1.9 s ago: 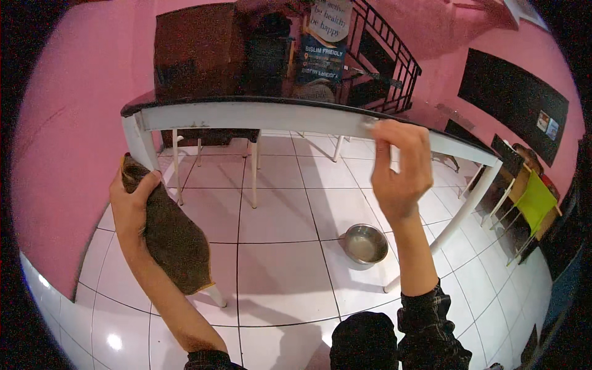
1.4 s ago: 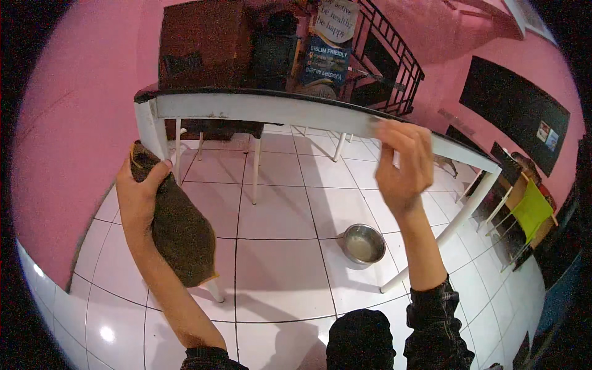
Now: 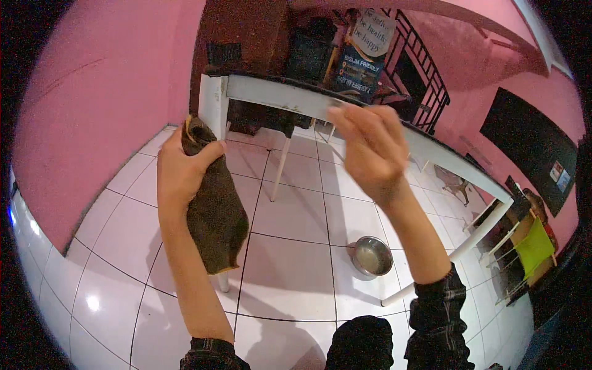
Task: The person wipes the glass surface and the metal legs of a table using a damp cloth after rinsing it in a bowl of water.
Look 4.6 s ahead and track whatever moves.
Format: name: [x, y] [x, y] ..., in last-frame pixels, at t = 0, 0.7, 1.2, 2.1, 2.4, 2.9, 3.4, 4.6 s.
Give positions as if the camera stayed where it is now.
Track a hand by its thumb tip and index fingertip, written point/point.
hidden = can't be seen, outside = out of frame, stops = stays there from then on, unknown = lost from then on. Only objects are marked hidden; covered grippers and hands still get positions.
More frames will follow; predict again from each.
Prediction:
brown cloth with yellow trim: [216, 205] [205, 210] [204, 207] [209, 209] [204, 210] [209, 209] [212, 210] [213, 208]
small gray scrubbing pad: [333, 106] [347, 121] [284, 114] [308, 119] [277, 110] [305, 125] [315, 124] [238, 92]
right hand: [345, 130]/[340, 115] [357, 133]/[349, 122] [303, 142]/[294, 121] [324, 139]/[308, 125] [300, 134]/[289, 122] [332, 140]/[310, 127] [324, 145]/[311, 128] [266, 102]/[248, 94]

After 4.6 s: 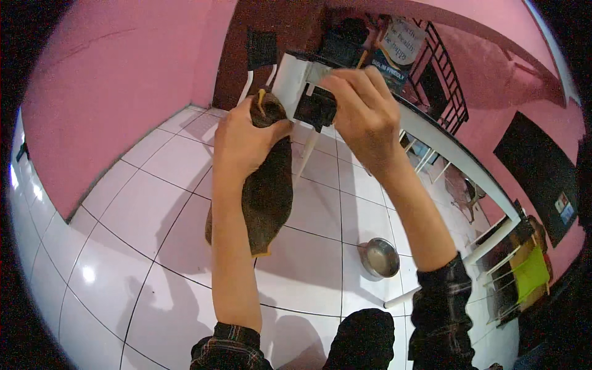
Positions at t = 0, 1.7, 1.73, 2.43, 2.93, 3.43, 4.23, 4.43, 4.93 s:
small gray scrubbing pad: [322, 79] [325, 90] [326, 90] [315, 76] [314, 84] [315, 78] [310, 75] stops
right hand: [344, 94]/[334, 82] [344, 112]/[334, 97] [343, 113]/[333, 97] [332, 104]/[323, 88] [335, 111]/[323, 92] [323, 119]/[318, 85] [310, 123]/[315, 86] [326, 131]/[316, 93] [332, 127]/[318, 91]

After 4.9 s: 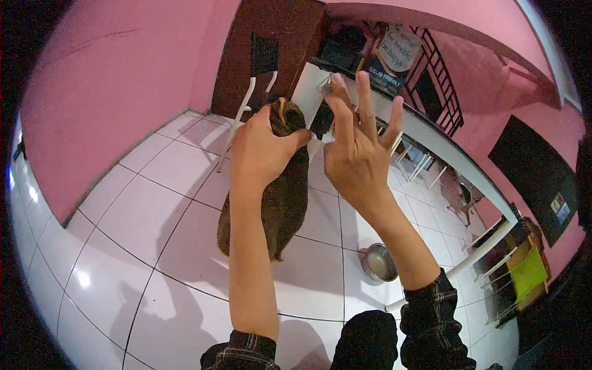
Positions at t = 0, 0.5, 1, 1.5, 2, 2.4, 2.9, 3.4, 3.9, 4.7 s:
brown cloth with yellow trim: [285, 191] [280, 192] [280, 192] [281, 194] [274, 198] [254, 202] [232, 199] [203, 190] [195, 186] [212, 191]
small gray scrubbing pad: [326, 86] [331, 88] [351, 93] [472, 170] [463, 170] [452, 166] [467, 182] [480, 195] [507, 219] [490, 200]
left hand: [306, 134]/[282, 117] [303, 134]/[282, 116] [302, 132]/[280, 119] [300, 130]/[281, 122] [288, 130]/[273, 122] [266, 127]/[253, 114] [246, 115]/[227, 99] [219, 107]/[203, 91] [214, 105]/[201, 89] [226, 108]/[211, 93]
right hand: [346, 135]/[335, 99] [354, 134]/[344, 98] [352, 141]/[362, 99] [434, 180]/[465, 168] [430, 184]/[457, 170] [426, 187]/[457, 172] [443, 200]/[472, 188] [459, 209]/[486, 201] [491, 218]/[507, 219] [465, 213]/[488, 203]

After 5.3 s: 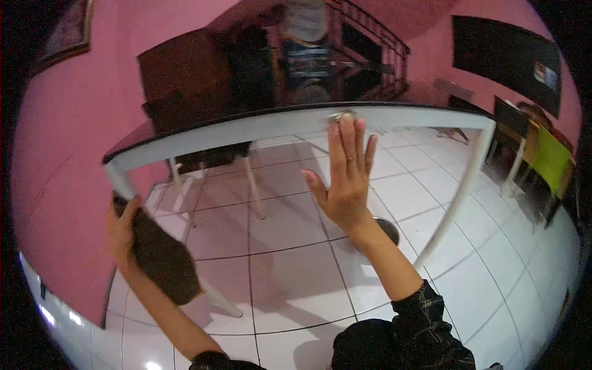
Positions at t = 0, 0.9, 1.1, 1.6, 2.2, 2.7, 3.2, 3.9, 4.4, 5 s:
brown cloth with yellow trim: [162, 255] [169, 239] [170, 238] [172, 240] [172, 240] [172, 241] [142, 250] [422, 218] [449, 159] [331, 153]
small gray scrubbing pad: [341, 117] [201, 126] [203, 120] [207, 112] [210, 117] hidden hidden hidden [248, 279] [248, 279]
left hand: [134, 197]/[126, 190] [157, 188]/[147, 185] [157, 187]/[147, 184] [159, 187]/[147, 183] [158, 187]/[149, 183] [158, 188]/[149, 181] [127, 202]/[122, 194] [105, 208]/[96, 192] [118, 200]/[124, 191] [121, 192]/[135, 187]
right hand: [306, 169]/[335, 126] [175, 178]/[144, 158] [169, 175]/[139, 151] [160, 177]/[140, 151] [154, 158]/[146, 156] [168, 158]/[157, 157] [230, 250]/[218, 243] [452, 166]/[445, 164] [463, 138]/[469, 128] [304, 142]/[300, 127]

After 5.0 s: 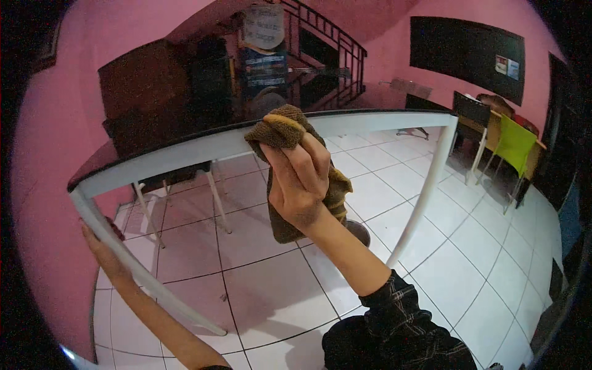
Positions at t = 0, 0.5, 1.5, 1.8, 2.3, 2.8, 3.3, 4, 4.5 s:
brown cloth with yellow trim: [301, 166] [154, 205] [355, 287] [344, 277] [406, 249] [457, 180] [406, 224] [388, 286] [412, 254]
left hand: [87, 221]/[100, 214] [85, 215]/[107, 203] [357, 259]/[346, 231] [339, 252]/[331, 241] [372, 273]/[381, 255] [421, 178]/[418, 162] [393, 248]/[381, 240] [370, 293]/[367, 284] [394, 276]/[396, 263]
right hand: [271, 157]/[267, 142] [115, 207]/[109, 196] [342, 253]/[341, 239] [372, 281]/[364, 274] [443, 226]/[444, 218] [440, 131]/[466, 119] [411, 210]/[422, 198] [377, 281]/[385, 272] [427, 237]/[421, 233]

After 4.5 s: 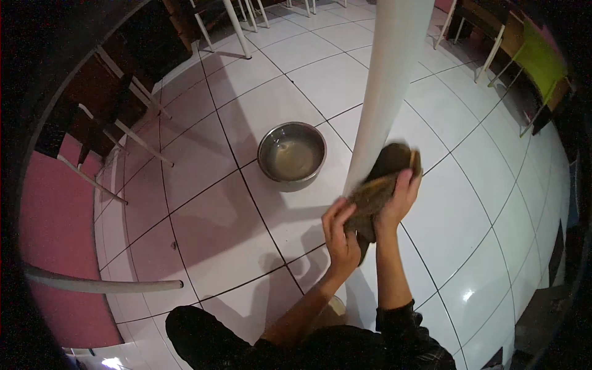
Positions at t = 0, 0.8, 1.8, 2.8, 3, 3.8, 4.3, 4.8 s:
brown cloth with yellow trim: [377, 192] [342, 214] [344, 178] [330, 239] [296, 264] [176, 338] [176, 360] [163, 347]
small gray scrubbing pad: [176, 245] [176, 245] [176, 245] [176, 245] [176, 245] [187, 230] [194, 221] hidden
left hand: [348, 224]/[349, 204] [327, 219]/[325, 209] [338, 190]/[339, 184] [304, 235]/[309, 228] [290, 247]/[308, 244] [163, 335]/[166, 326] [166, 359]/[167, 354] [161, 337]/[162, 330]
right hand: [404, 168]/[396, 156] [363, 197]/[359, 192] [341, 165]/[367, 142] [351, 209]/[352, 208] [315, 215]/[312, 211] [187, 243]/[186, 242] [207, 220]/[202, 217] [287, 171]/[282, 168]

